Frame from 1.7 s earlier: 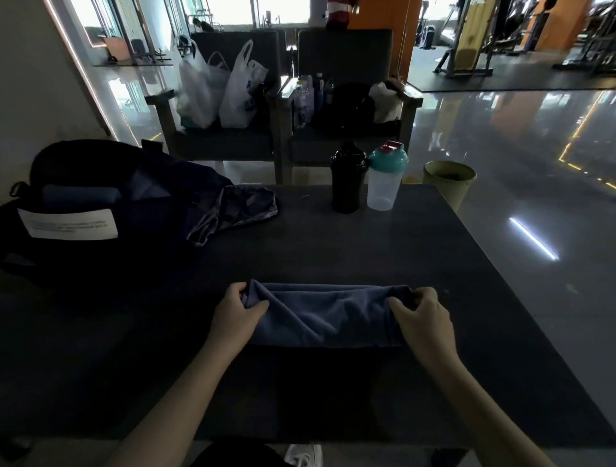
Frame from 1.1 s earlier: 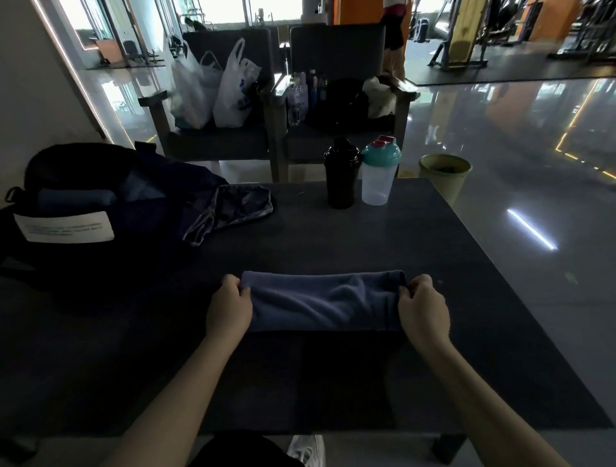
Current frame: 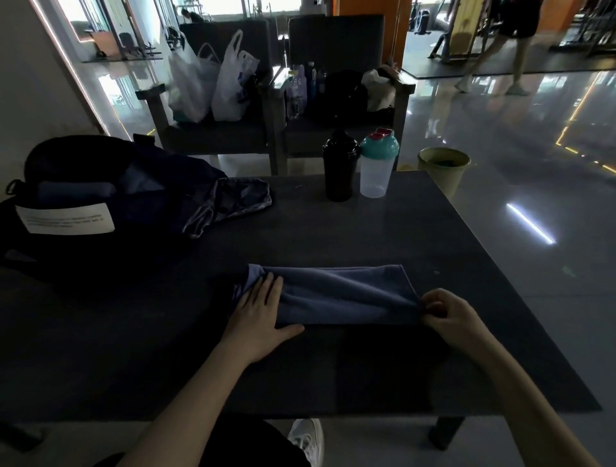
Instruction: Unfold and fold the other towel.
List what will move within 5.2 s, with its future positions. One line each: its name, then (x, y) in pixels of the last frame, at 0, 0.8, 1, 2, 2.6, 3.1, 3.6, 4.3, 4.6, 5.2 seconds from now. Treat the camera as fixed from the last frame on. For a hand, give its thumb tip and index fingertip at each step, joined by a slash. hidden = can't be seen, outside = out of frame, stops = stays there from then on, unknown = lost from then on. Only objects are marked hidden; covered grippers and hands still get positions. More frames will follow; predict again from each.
blue towel: (329, 295) (321, 293) (322, 293) (322, 298) (331, 299) (336, 303) (353, 323) (344, 289) (342, 266) (342, 280)
left hand: (302, 322)/(278, 270) (246, 270)/(240, 275) (243, 271)/(236, 271) (272, 288)/(263, 264) (305, 289)/(303, 263) (343, 362)/(350, 316) (337, 350)/(344, 334) (333, 310)/(330, 303) (325, 272)/(317, 255) (323, 278)/(324, 256)
right hand: (420, 321)/(418, 308) (405, 256)/(404, 269) (403, 255)/(407, 266) (337, 298)/(363, 270) (369, 305)/(369, 289) (374, 322)/(377, 307) (407, 355)/(387, 353) (365, 299)/(370, 310) (362, 259)/(362, 271) (353, 248)/(368, 252)

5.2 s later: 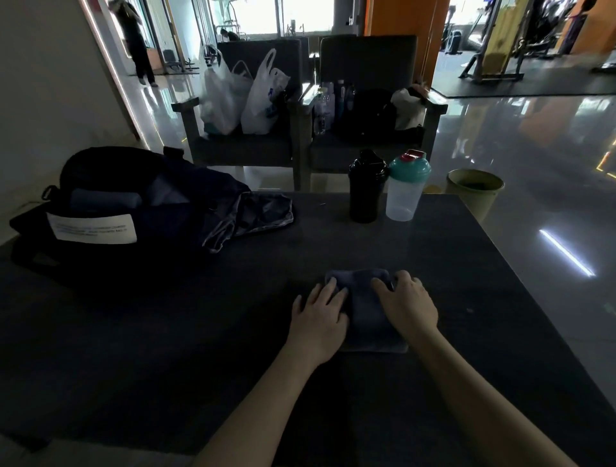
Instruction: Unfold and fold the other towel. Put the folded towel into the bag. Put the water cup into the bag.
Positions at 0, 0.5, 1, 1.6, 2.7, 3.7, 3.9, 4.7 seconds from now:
blue towel: (364, 311) (364, 324) (300, 311) (128, 207) (93, 189) (104, 198) stops
left hand: (343, 307)/(345, 282) (342, 321)/(342, 294) (253, 302)/(253, 275) (59, 244)/(57, 222) (42, 203)/(55, 204) (126, 220)/(135, 200) (175, 238)/(183, 221) (310, 284)/(306, 262)
right hand: (378, 276)/(393, 282) (365, 298)/(379, 309) (306, 282)/(306, 279) (140, 182)/(143, 182) (99, 199)/(110, 204) (168, 229)/(167, 210) (232, 258)/(233, 239) (363, 252)/(373, 230)

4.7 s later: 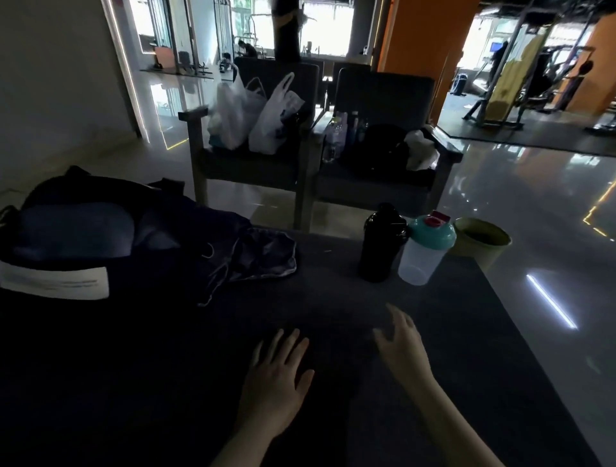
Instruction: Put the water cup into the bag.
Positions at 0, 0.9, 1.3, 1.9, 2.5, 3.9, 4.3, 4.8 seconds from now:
dark navy duffel bag: (111, 255) (111, 255) (111, 255) (102, 259) (118, 275) (115, 362) (84, 374) (84, 397)
black shaker bottle: (382, 244) (372, 241) (344, 258) (321, 293) (290, 313) (294, 387) (283, 369) (285, 366)
left hand: (312, 368)/(308, 330) (311, 377)/(306, 350) (310, 365)/(306, 340) (213, 291)/(200, 254) (171, 282)/(166, 293) (229, 414)/(228, 396) (220, 311)/(196, 333) (248, 317)/(243, 328)
right hand: (376, 328)/(388, 301) (360, 233)/(390, 211) (333, 259)/(357, 225) (310, 303)/(334, 256) (274, 331)/(299, 275) (266, 417)/(316, 343) (257, 404)/(297, 327) (252, 384)/(287, 324)

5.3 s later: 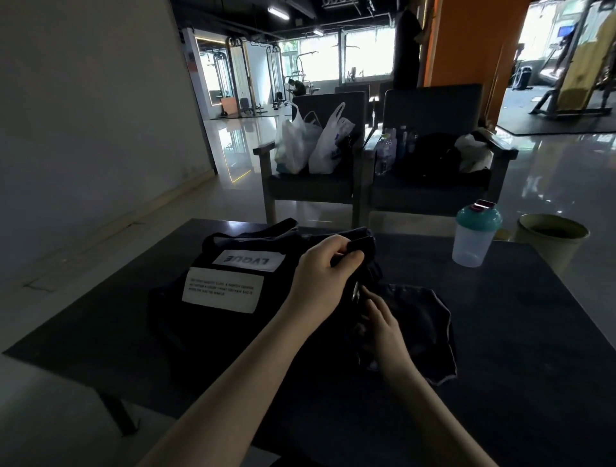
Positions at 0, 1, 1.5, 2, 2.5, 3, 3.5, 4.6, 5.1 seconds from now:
dark navy duffel bag: (265, 303) (264, 318) (272, 303) (286, 292) (291, 288) (291, 286) (280, 295) (274, 296) (267, 293)
black shaker bottle: (359, 300) (359, 316) hidden hidden hidden hidden hidden hidden hidden
clear shaker bottle with teal lid: (475, 234) (475, 234) (475, 234) (473, 234) (473, 235) (450, 238) (423, 253) (410, 263) (375, 279)
left hand: (360, 250)/(362, 260) (345, 266)/(348, 284) (351, 258)/(353, 277) (355, 258)/(357, 275) (360, 255)/(360, 271) (360, 255)/(360, 271) (356, 256)/(356, 274) (366, 255)/(358, 262) (354, 242)/(350, 250)
right hand: (363, 300)/(355, 285) (364, 319)/(358, 326) (461, 262)/(466, 244) (467, 234)/(484, 208) (458, 228)/(480, 207) (461, 214)/(464, 213) (415, 246)/(431, 218) (409, 272)/(445, 232) (370, 297)/(390, 261)

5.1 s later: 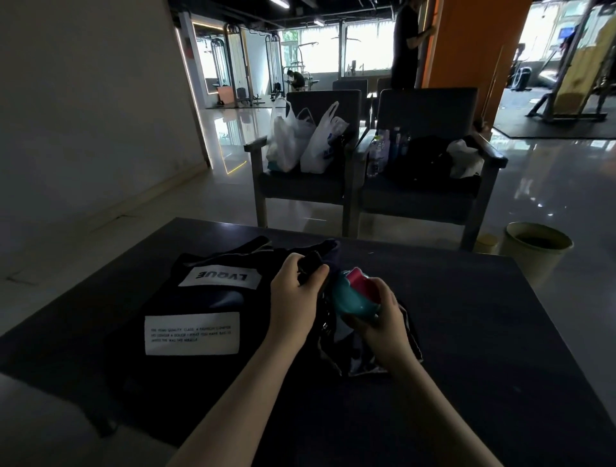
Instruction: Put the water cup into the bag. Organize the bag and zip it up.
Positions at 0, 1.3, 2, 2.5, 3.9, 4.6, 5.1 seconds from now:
dark navy duffel bag: (231, 318) (240, 319) (236, 329) (228, 334) (242, 335) (230, 340) (232, 337)
clear shaker bottle with teal lid: (352, 294) (336, 302) hidden hidden hidden hidden hidden
left hand: (325, 265)/(320, 273) (336, 257)/(335, 264) (339, 261)/(337, 270) (325, 265)/(325, 294) (135, 329)/(150, 312) (95, 287)/(85, 296) (96, 277)/(86, 290)
right hand: (343, 316)/(365, 279) (325, 306)/(332, 285) (329, 315)/(326, 309) (324, 299)/(341, 281) (147, 340)/(181, 295) (160, 327)/(178, 295) (86, 295)/(97, 289)

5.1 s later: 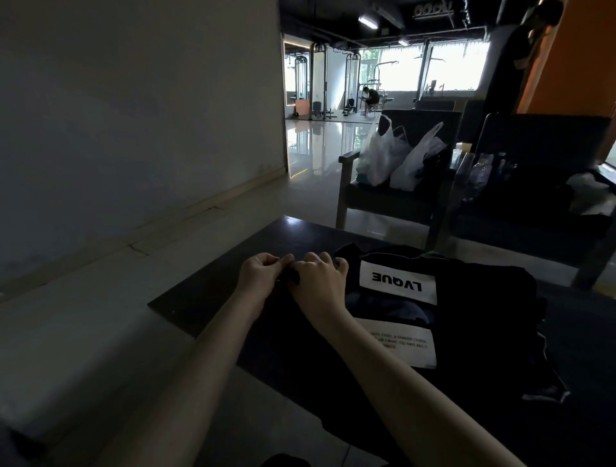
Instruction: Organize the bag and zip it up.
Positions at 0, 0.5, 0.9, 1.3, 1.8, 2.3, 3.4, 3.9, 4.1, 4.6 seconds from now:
dark navy duffel bag: (409, 332) (410, 335) (407, 340) (408, 343) (409, 339) (400, 341) (415, 340) (403, 326) (398, 323) (398, 336)
left hand: (293, 256)/(287, 266) (274, 271)/(278, 258) (264, 270)/(264, 263) (268, 274)/(269, 265) (353, 303)/(355, 303) (345, 297)/(341, 294) (417, 318)/(423, 314) (403, 277)/(406, 272) (386, 271)/(394, 268) (465, 369)/(432, 327)
right hand: (288, 270)/(288, 267) (293, 270)/(296, 273) (326, 283)/(329, 293) (365, 298)/(365, 310) (373, 294)/(370, 307) (440, 303)/(432, 310) (529, 310)/(526, 311) (498, 316)/(512, 345) (464, 313)/(477, 340) (480, 337)/(476, 346)

